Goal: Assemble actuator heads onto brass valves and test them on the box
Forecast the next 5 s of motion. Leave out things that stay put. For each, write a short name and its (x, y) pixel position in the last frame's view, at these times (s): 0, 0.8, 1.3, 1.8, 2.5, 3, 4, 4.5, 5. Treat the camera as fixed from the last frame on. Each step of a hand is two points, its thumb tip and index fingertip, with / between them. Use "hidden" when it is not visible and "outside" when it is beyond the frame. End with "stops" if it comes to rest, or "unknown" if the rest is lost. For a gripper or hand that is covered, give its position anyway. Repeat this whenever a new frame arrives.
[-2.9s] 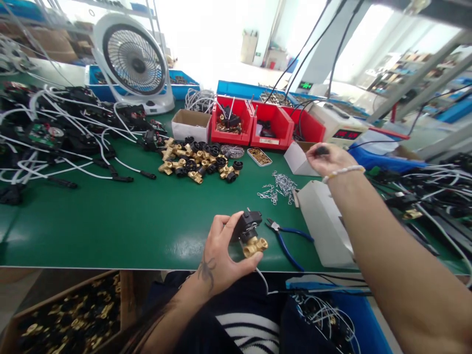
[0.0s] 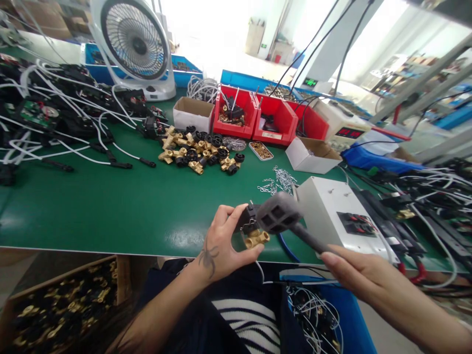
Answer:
dark grey rubber mallet: (283, 216) (241, 201) (261, 187) (384, 197) (337, 200) (274, 218) (376, 201) (271, 218) (332, 199)
left hand: (258, 243)/(249, 205) (256, 242)/(243, 222) (258, 242)/(245, 219) (261, 242)/(249, 204) stops
right hand: (319, 254)/(337, 284) (259, 246)/(249, 217) (286, 231)/(275, 224) (365, 246)/(354, 269) (341, 245)/(345, 266) (321, 247)/(336, 268) (340, 240)/(342, 259) (309, 251)/(327, 262) (331, 239)/(336, 259)

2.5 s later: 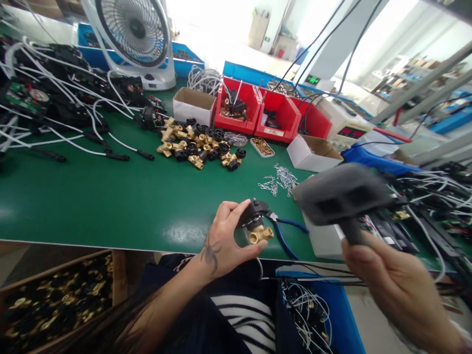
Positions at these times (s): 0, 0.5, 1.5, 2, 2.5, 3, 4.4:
dark grey rubber mallet: (344, 200) (277, 216) (384, 201) (274, 216) (337, 197) (275, 214) (326, 146)
left hand: (261, 240)/(251, 201) (262, 240)/(252, 201) (262, 240)/(252, 201) (262, 240)/(253, 201) (262, 240)/(251, 202) (262, 240)/(252, 202) (261, 244)/(250, 214)
right hand: (344, 244)/(346, 265) (324, 247)/(336, 266) (343, 240)/(342, 258) (311, 250)/(327, 261) (334, 238)/(337, 258) (314, 245)/(324, 259) (332, 153)/(337, 153)

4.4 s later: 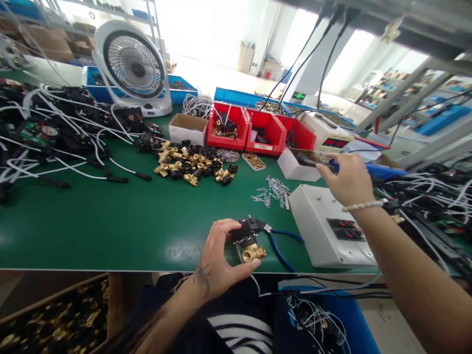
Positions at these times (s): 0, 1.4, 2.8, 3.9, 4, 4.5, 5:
brass valve with black actuator head: (249, 241) (263, 252) (271, 263) (267, 255) (267, 256) (263, 253) (263, 251)
left hand: (254, 258)/(241, 228) (256, 227)/(258, 229) (279, 260)/(260, 232) (254, 232)/(265, 234) (254, 232)/(263, 233) (248, 229)/(260, 230) (246, 228)/(258, 226)
right hand: (312, 166)/(318, 166) (322, 198)/(322, 189) (315, 198)/(315, 196) stops

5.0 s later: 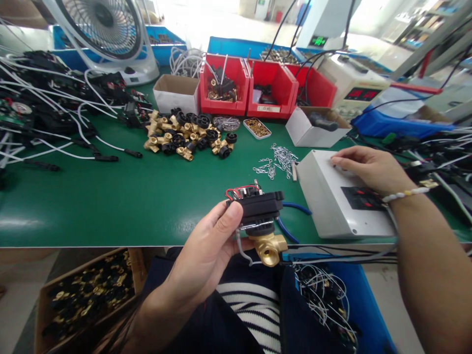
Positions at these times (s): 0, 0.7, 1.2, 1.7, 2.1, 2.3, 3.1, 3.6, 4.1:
brass valve with black actuator head: (260, 224) (250, 216) (226, 231) (219, 233) (221, 235) (221, 236) (254, 221) (268, 222) (268, 227)
left hand: (238, 199)/(255, 197) (226, 198)/(251, 193) (243, 211)/(259, 216) (230, 213)/(257, 213) (227, 210)/(260, 214) (226, 211)/(259, 218) (257, 211)/(243, 189) (252, 202)/(252, 194) (248, 207)/(260, 199)
right hand: (330, 162)/(333, 161) (331, 161)/(333, 161) (331, 163)/(329, 162) (332, 160)/(332, 161) (338, 156)/(335, 161) (339, 156)/(336, 161) (331, 152)/(333, 160) (293, 280)/(289, 199) (267, 268)/(271, 223)

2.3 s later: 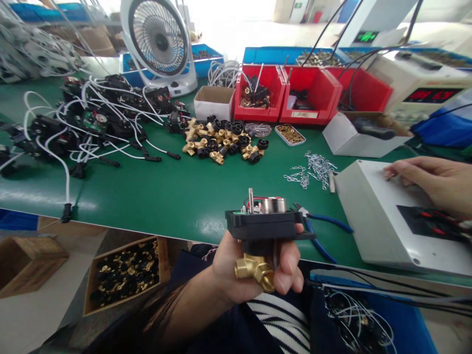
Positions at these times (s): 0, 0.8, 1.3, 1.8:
brass valve with black actuator head: (260, 242) (291, 232) (308, 235) (309, 240)
left hand: (266, 218)/(302, 229) (298, 222)/(278, 198) (292, 212)/(287, 203) (287, 217)/(297, 210)
right hand: (396, 169)/(391, 175) (384, 165)/(386, 174) (338, 302)/(338, 214) (306, 283)/(318, 237)

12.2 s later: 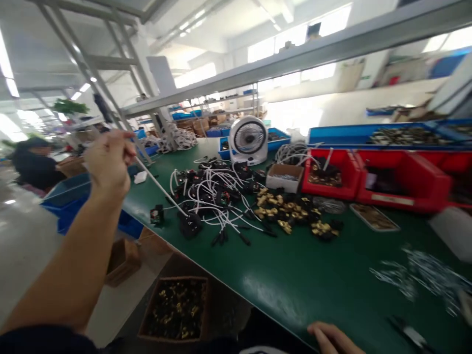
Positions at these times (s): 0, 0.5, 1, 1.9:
black actuator head with white cable: (190, 225) (286, 280) (317, 304) outside
left hand: (120, 129)/(135, 136) (284, 99)/(309, 91) unknown

